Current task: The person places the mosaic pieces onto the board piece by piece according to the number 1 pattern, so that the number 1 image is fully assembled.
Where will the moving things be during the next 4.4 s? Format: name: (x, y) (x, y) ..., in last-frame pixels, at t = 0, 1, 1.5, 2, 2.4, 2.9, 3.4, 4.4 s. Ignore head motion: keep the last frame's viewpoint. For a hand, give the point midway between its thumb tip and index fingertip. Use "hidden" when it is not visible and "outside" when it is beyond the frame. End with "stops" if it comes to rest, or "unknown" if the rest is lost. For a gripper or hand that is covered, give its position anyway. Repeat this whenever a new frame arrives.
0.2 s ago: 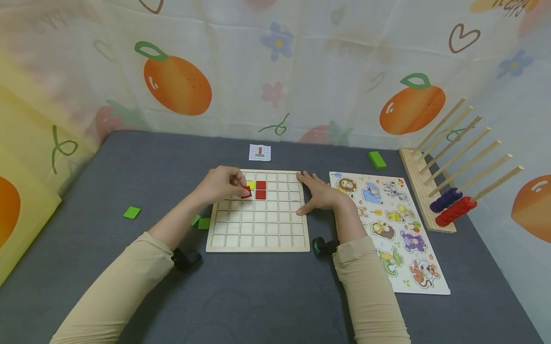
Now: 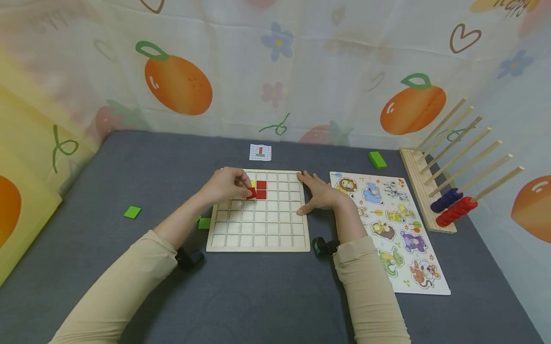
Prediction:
red square mosaic tile: (251, 193) (259, 204) stops
left hand: (246, 191) (255, 201) (255, 203) (255, 204) (254, 203) (244, 194) (226, 182) (184, 182)

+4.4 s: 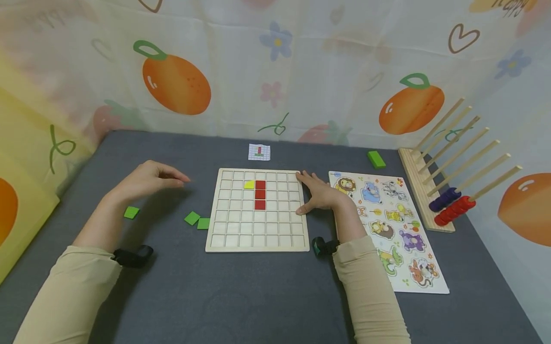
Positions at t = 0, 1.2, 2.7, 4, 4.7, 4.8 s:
green square mosaic tile: (131, 212) (131, 212) (140, 204) (188, 196) (218, 199) (222, 200)
left hand: (183, 182) (137, 212) (143, 205) (184, 196) (212, 198) (215, 199)

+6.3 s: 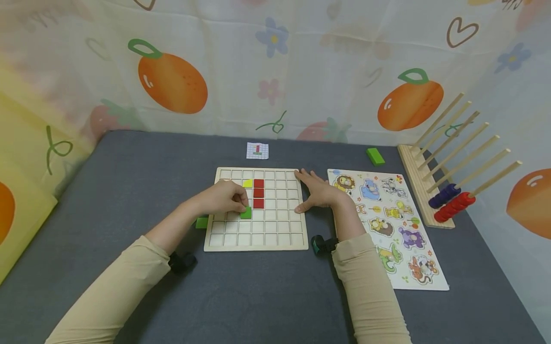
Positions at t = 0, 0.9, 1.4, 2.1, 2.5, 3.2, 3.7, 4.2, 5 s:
left hand: (241, 210) (241, 210) (241, 210) (241, 211) (241, 212) (211, 204) (193, 214) (192, 217) (190, 219)

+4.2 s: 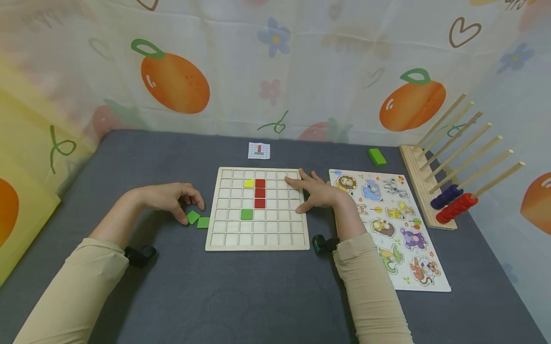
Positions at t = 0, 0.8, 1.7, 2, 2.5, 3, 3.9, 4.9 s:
green square mosaic tile: (193, 217) (193, 217) (194, 213) (194, 212) (202, 205) (224, 205) (254, 209) (259, 215)
left hand: (193, 216) (192, 218) (192, 214) (194, 210) (202, 204) (221, 205) (250, 208) (255, 210)

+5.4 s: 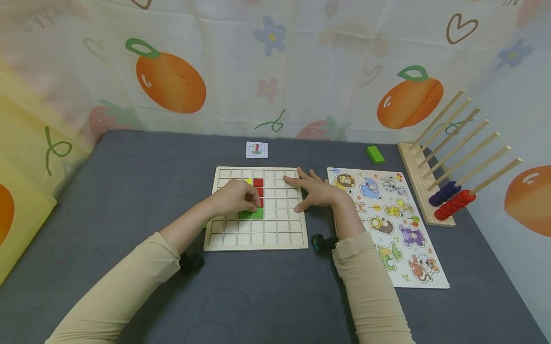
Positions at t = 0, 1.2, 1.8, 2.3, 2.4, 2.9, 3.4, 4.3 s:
green square mosaic tile: (201, 223) (201, 223) (201, 223) (202, 223) (202, 223) (203, 220) (203, 219) (221, 215)
left hand: (253, 210) (222, 203) (199, 216) (199, 221) (199, 221) (198, 221) (196, 217) (219, 213)

